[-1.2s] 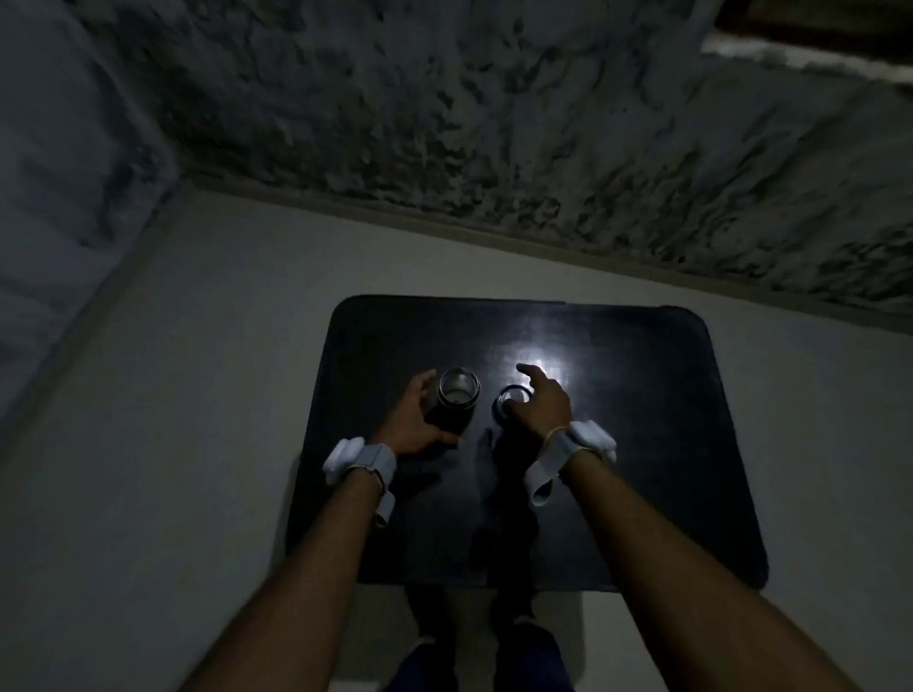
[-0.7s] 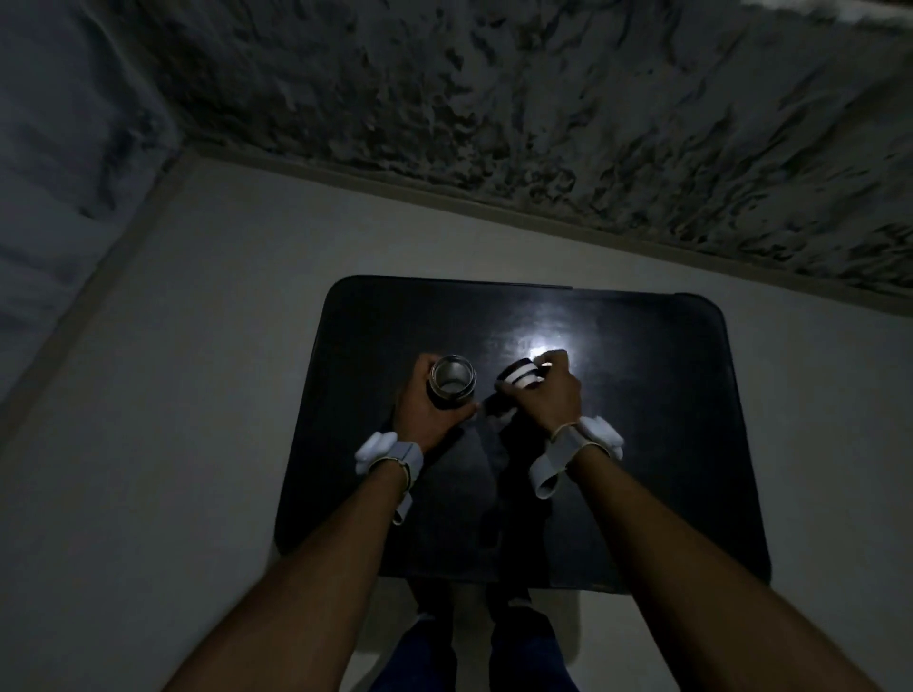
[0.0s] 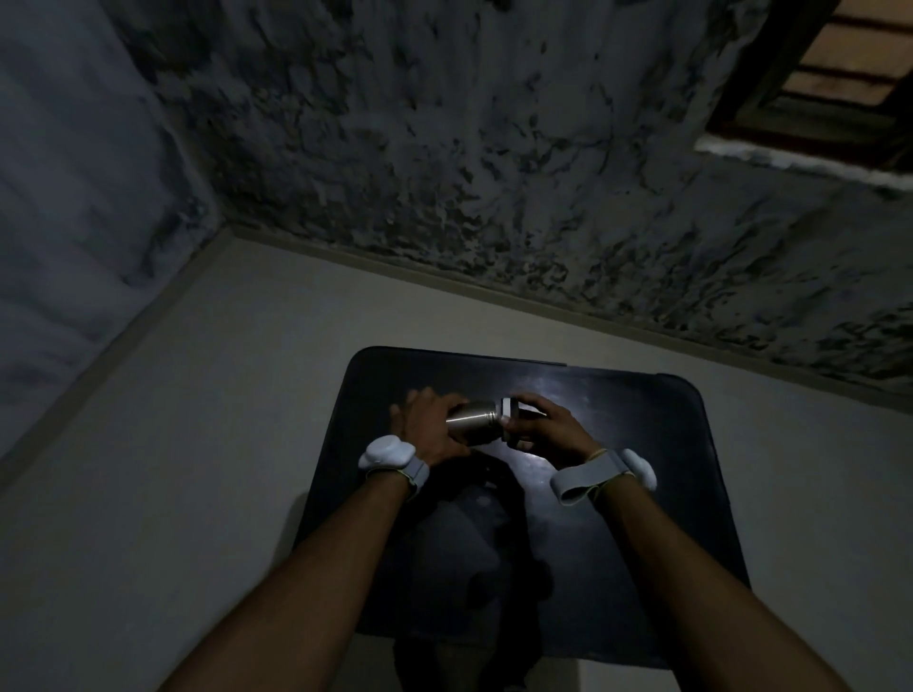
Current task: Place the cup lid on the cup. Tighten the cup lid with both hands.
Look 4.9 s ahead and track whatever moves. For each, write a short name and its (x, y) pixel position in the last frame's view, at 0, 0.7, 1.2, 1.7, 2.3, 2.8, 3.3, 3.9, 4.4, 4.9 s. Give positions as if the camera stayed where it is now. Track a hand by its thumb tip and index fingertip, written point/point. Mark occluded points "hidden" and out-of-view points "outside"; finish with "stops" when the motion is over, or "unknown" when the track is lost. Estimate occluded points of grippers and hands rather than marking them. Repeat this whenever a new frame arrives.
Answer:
stainless steel cup: (465, 422) (454, 427) (455, 430) (461, 441) (461, 441) (466, 441) (477, 440) (567, 417) (680, 408) (678, 407)
dark round cup lid: (514, 419) (500, 424) (498, 428) (509, 439) (500, 435) (504, 438) (512, 435) (576, 396) (689, 389) (693, 385)
left hand: (474, 453)/(468, 407) (463, 463)/(464, 413) (462, 465)/(465, 414) (467, 476)/(478, 421) (466, 479)/(474, 424) (472, 477)/(481, 423) (480, 476)/(486, 425) (589, 440)/(581, 401) (703, 407)/(687, 381) (692, 423)/(667, 379)
right hand: (502, 426)/(503, 400) (495, 440)/(490, 403) (486, 426)/(488, 410) (507, 381)/(512, 445) (491, 439)/(495, 422) (494, 386)/(515, 453) (509, 391)/(527, 442) (577, 441)/(583, 404) (686, 409)/(684, 389) (675, 416)/(699, 404)

